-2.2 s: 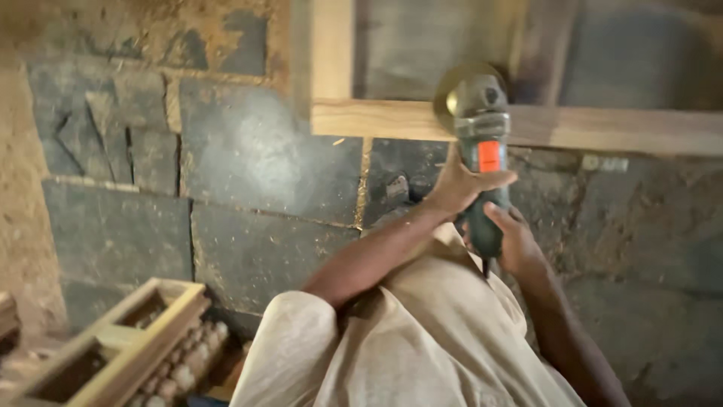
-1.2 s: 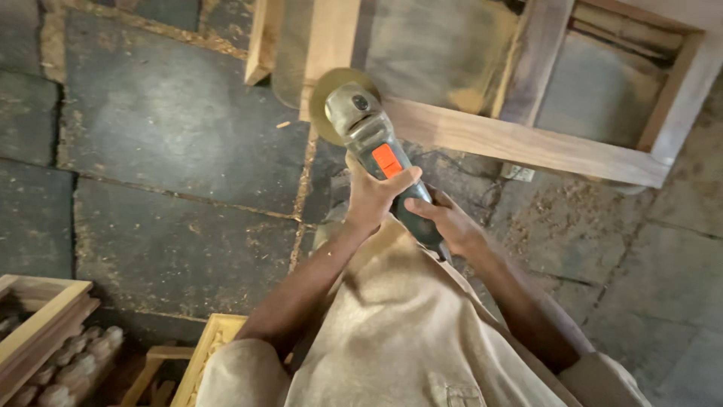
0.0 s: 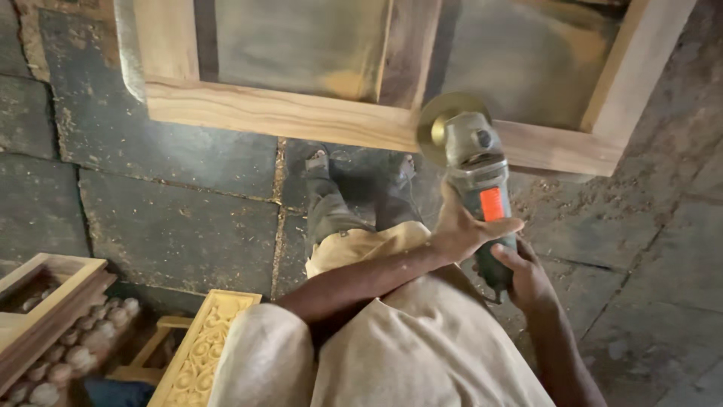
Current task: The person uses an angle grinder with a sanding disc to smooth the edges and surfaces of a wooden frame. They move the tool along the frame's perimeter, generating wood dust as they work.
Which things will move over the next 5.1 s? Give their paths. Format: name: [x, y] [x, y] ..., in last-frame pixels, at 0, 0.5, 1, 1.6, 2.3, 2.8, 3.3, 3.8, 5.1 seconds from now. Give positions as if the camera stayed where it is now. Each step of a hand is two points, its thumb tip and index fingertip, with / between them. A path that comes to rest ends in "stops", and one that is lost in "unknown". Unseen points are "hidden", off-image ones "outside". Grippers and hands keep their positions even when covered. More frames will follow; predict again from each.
angle grinder with orange switch: [483, 197] [522, 201] [328, 187] [290, 163] [334, 149] [349, 150] [369, 149] [366, 155] [432, 185]
left hand: [517, 226]/[473, 174] [554, 241]/[531, 195] [320, 201]/[292, 169] [277, 162]/[264, 144] [328, 147]/[311, 130] [349, 148]/[330, 126] [365, 149]/[346, 126] [351, 156]/[338, 129] [459, 195]/[441, 171]
right hand: [498, 250]/[486, 238] [532, 247]/[510, 241] [379, 213]/[378, 197] [340, 190]/[344, 173] [385, 179]/[385, 155] [393, 185]/[392, 154] [417, 187]/[420, 152] [418, 194]/[420, 177] [462, 230]/[453, 212]

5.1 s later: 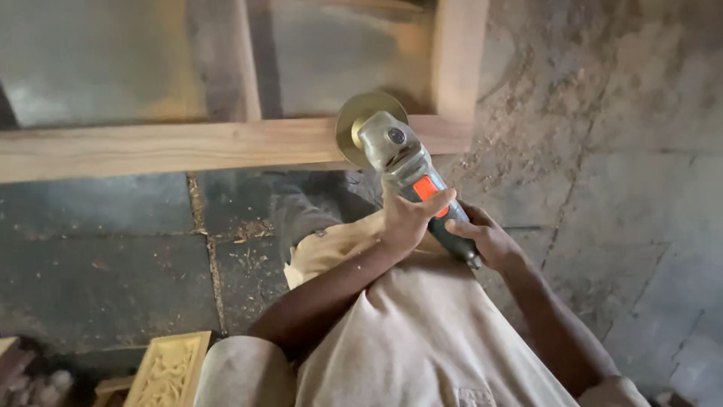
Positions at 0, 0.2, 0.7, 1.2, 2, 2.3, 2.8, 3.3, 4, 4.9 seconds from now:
angle grinder with orange switch: [419, 184] [467, 185] [493, 176] [380, 168] [148, 147] [341, 162] [509, 184] [505, 187] [447, 167] [346, 145]
left hand: [449, 192]/[428, 172] [503, 193]/[483, 161] [528, 192]/[501, 168] [401, 194]/[376, 160] [173, 161]/[169, 141] [354, 187]/[352, 165] [522, 205]/[513, 194] [523, 208]/[512, 196] [463, 189]/[452, 170] [366, 169]/[353, 145]
right hand: [453, 223]/[440, 206] [488, 224]/[476, 213] [497, 224]/[473, 211] [381, 214]/[359, 209] [183, 201]/[189, 177] [335, 219]/[327, 199] [489, 218]/[471, 207] [485, 221]/[467, 213] [432, 208]/[416, 202] [345, 197]/[329, 194]

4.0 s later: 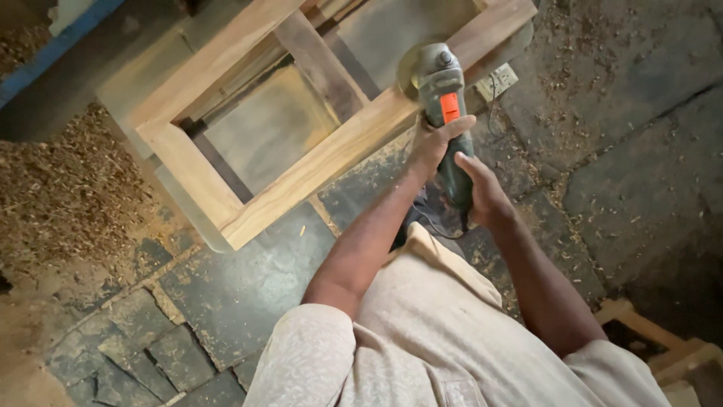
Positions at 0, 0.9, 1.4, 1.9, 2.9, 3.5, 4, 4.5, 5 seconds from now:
angle grinder with orange switch: [446, 112] [342, 159] [280, 192] [238, 210] [369, 154] [479, 73] [390, 123] [329, 152] [306, 170]
left hand: [469, 119]/[455, 111] [363, 166]/[350, 155] [292, 202]/[285, 187] [248, 215]/[245, 209] [390, 158]/[372, 146] [504, 75]/[483, 67] [408, 127]/[397, 122] [342, 157]/[331, 147] [324, 176]/[315, 166]
right hand: [460, 156]/[449, 160] [370, 198]/[363, 202] [316, 221]/[318, 226] [276, 234]/[284, 237] [401, 191]/[395, 188] [499, 122]/[480, 131] [424, 163]/[413, 170] [362, 189]/[357, 195] [336, 205]/[332, 204]

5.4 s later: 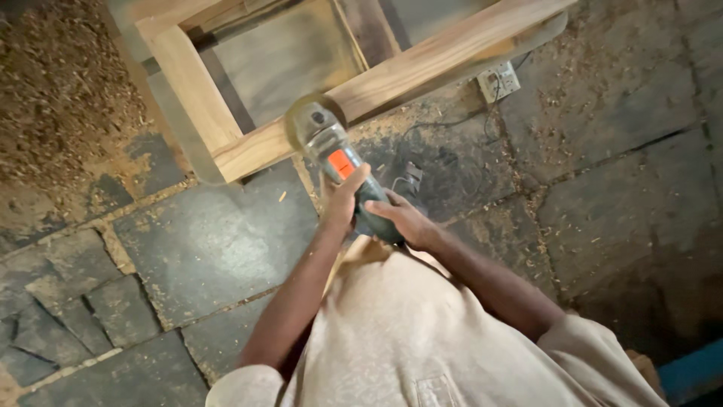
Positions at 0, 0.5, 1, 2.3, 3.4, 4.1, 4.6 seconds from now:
angle grinder with orange switch: [341, 165] [469, 121] [536, 94] [339, 115] [544, 63] [374, 117] [276, 155]
left hand: [364, 170]/[346, 157] [490, 135]/[480, 120] [561, 106]/[545, 100] [360, 124]/[348, 114] [578, 72]/[562, 71] [400, 121]/[389, 117] [296, 156]/[294, 149]
right hand: [371, 204]/[366, 200] [481, 168]/[468, 163] [537, 140]/[520, 142] [361, 160]/[360, 165] [548, 109]/[525, 118] [400, 156]/[394, 162] [305, 192]/[305, 195]

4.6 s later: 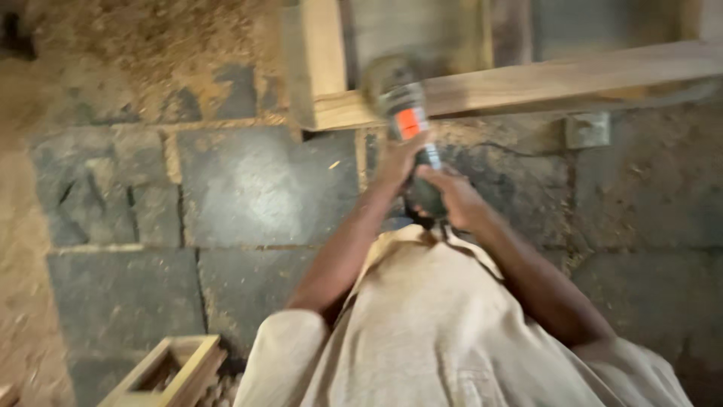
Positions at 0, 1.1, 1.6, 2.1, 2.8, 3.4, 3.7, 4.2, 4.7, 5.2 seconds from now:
angle grinder with orange switch: [408, 127] [712, 174] [575, 170] [531, 167] [495, 156] [543, 156] [626, 154] [528, 160] [432, 145] [466, 150]
left hand: [428, 134]/[424, 127] outside [607, 188]/[583, 162] [558, 184]/[538, 160] [523, 172]/[508, 153] [571, 174]/[552, 153] [653, 174]/[634, 157] [555, 177]/[536, 156] [454, 159]/[438, 140] [488, 164]/[477, 148]
right hand: [423, 170]/[417, 173] [691, 223]/[658, 219] [572, 217]/[554, 212] [530, 214]/[515, 209] [500, 203]/[485, 203] [546, 206]/[531, 204] [616, 200]/[593, 198] [530, 206]/[514, 206] [441, 190]/[432, 186] [475, 196]/[464, 191]

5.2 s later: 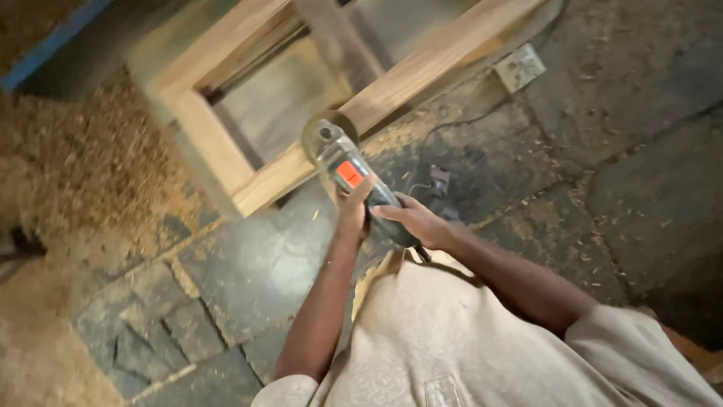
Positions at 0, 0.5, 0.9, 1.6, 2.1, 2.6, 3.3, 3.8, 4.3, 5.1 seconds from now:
angle grinder with orange switch: [350, 174] [531, 85] [447, 115] [374, 155] [353, 171] [280, 230] [435, 129] [611, 49] [625, 43] [500, 81]
left hand: [371, 178]/[359, 167] [559, 95]/[545, 86] [473, 121]/[452, 112] [399, 158]/[386, 150] [373, 175]/[362, 166] [294, 224]/[287, 219] [460, 134]/[435, 119] [655, 52]/[632, 39] [672, 44]/[641, 34] [529, 85]/[511, 72]
right hand: [378, 209]/[375, 205] [541, 130]/[523, 136] [467, 156]/[456, 159] [400, 189]/[396, 191] [382, 203]/[383, 205] [316, 249]/[320, 243] [459, 169]/[450, 167] [620, 101]/[591, 109] [638, 95]/[604, 104] [522, 123]/[503, 136]

